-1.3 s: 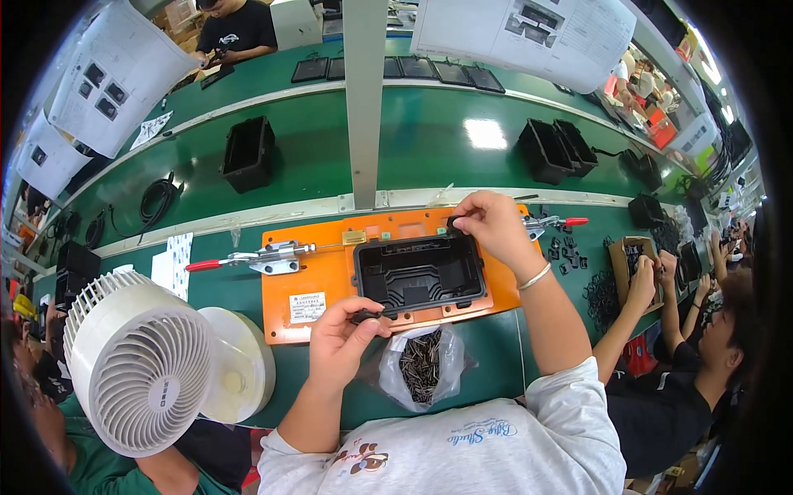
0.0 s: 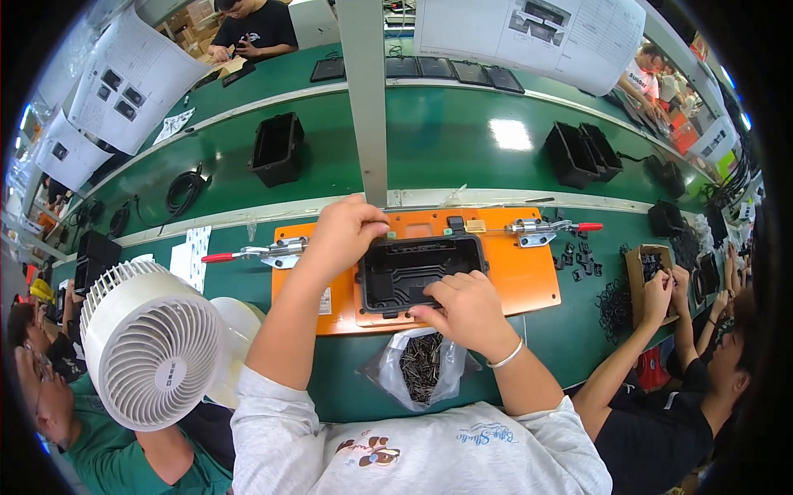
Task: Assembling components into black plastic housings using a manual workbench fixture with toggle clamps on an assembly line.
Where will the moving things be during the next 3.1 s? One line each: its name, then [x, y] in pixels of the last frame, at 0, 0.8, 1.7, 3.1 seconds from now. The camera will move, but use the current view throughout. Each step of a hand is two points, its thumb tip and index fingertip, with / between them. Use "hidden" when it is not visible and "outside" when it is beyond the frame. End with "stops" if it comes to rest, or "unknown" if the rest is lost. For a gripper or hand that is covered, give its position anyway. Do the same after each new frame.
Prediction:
left hand: [384, 228]/[383, 221] [381, 226]/[384, 211] [412, 371]/[413, 367] [258, 260]/[233, 251]
right hand: [417, 314]/[433, 298] [415, 313]/[436, 299] [437, 373]/[435, 367] [399, 257]/[394, 199]

